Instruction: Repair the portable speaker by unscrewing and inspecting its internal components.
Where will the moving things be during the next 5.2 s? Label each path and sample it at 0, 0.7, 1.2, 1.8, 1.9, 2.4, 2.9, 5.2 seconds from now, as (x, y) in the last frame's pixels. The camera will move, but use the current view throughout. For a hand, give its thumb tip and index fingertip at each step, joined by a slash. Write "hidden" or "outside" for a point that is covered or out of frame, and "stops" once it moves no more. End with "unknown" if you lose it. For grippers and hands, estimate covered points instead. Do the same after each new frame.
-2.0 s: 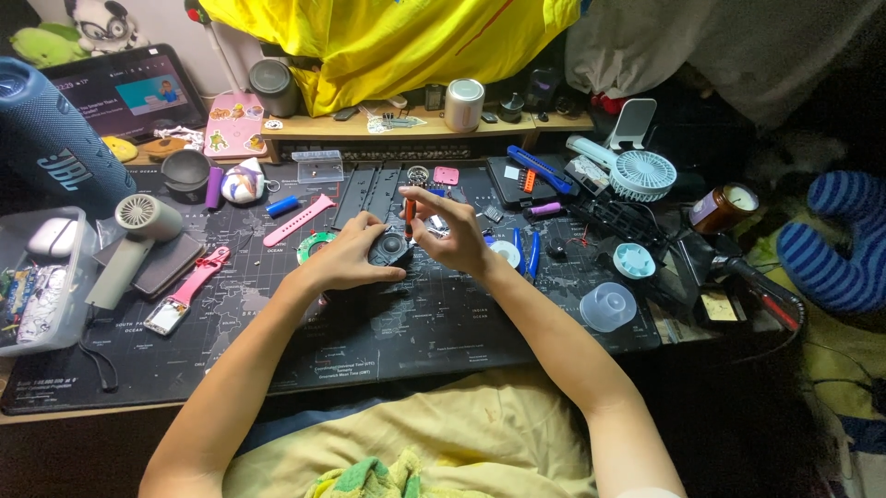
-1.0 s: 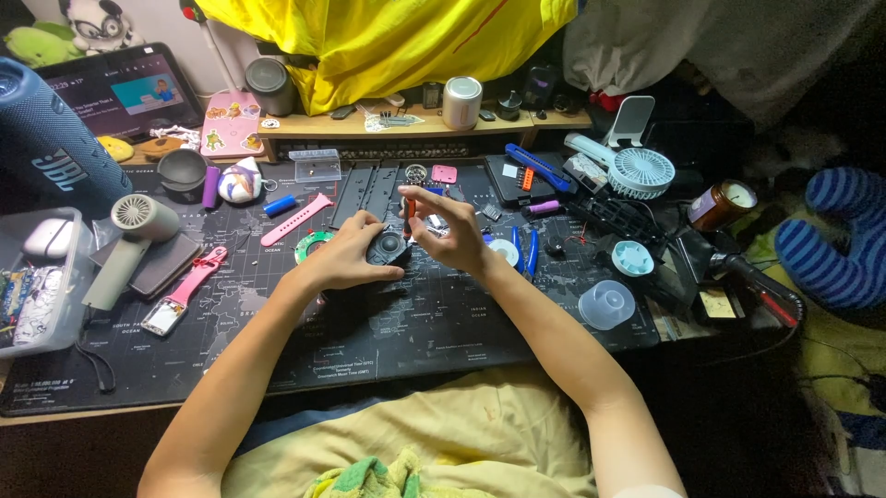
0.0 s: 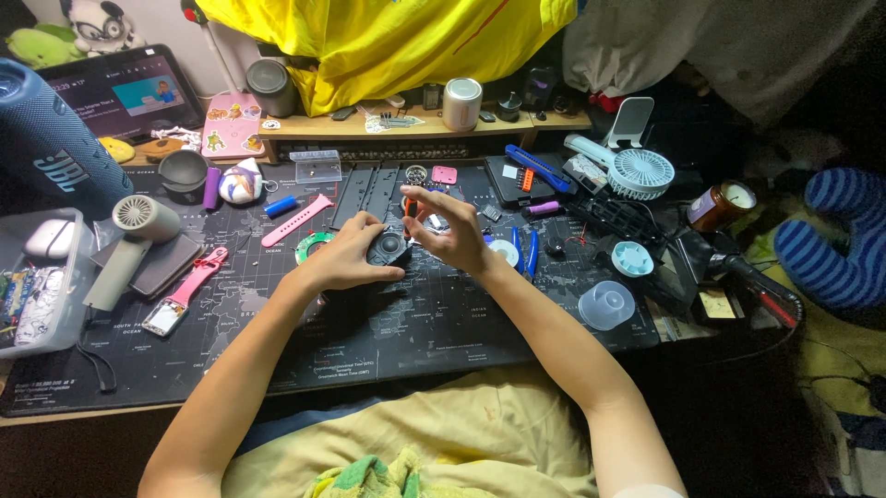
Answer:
left hand: (405, 283)/(384, 234) (404, 283)/(384, 234) (403, 283)/(384, 234) (405, 283)/(384, 234) (405, 284)/(385, 233) (402, 284)/(384, 234) (403, 282)/(386, 234) (190, 338)/(181, 335)

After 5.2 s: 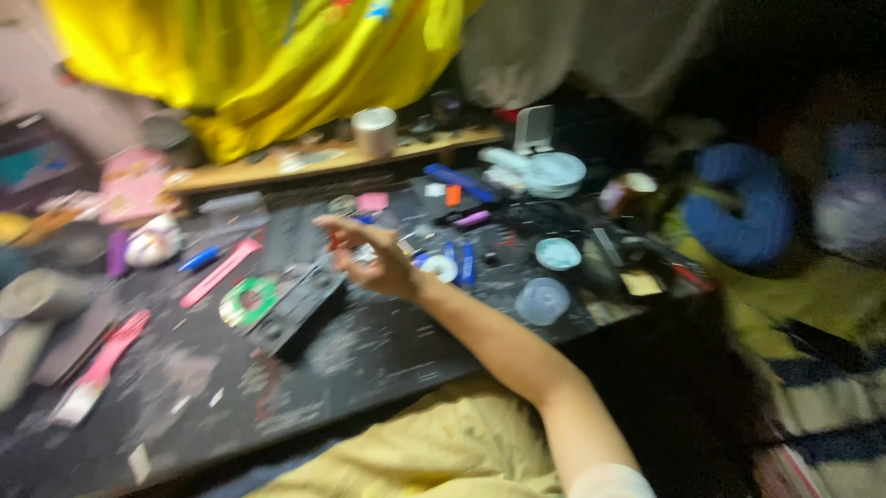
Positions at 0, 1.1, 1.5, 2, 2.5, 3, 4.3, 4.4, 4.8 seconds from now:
left hand: (92, 433)/(80, 432) (315, 256)/(317, 254) (321, 263)/(325, 254) (319, 259)/(323, 250) (239, 157)/(220, 126) (253, 181)/(251, 175) (328, 267)/(331, 256) stops
right hand: (334, 251)/(319, 218) (343, 254)/(328, 220) (341, 252)/(326, 211) (343, 255)/(328, 218) (343, 254)/(326, 221) (343, 254)/(336, 246) (340, 253)/(326, 215) stops

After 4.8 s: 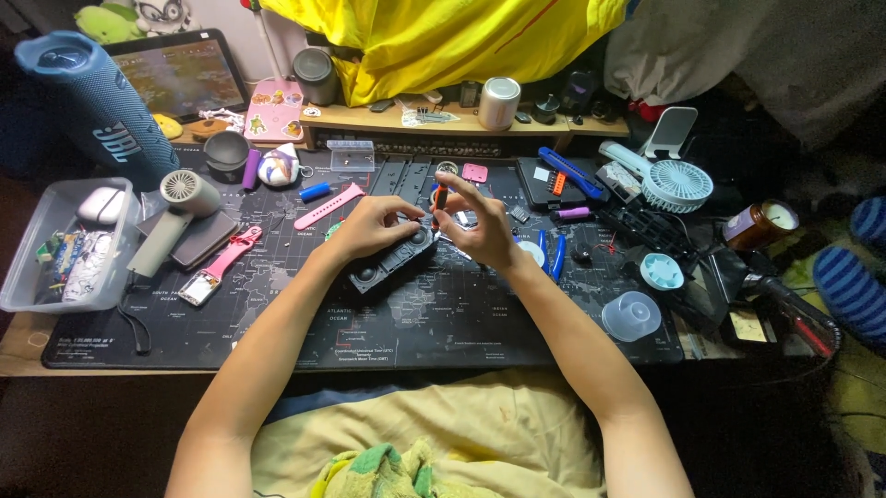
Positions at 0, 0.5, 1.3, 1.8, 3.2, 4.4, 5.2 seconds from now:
left hand: (418, 226)/(425, 214) (420, 227)/(424, 214) (422, 233)/(425, 215) (420, 237)/(420, 231) (414, 238)/(414, 214) (414, 271)/(420, 214) (415, 269)/(418, 214)

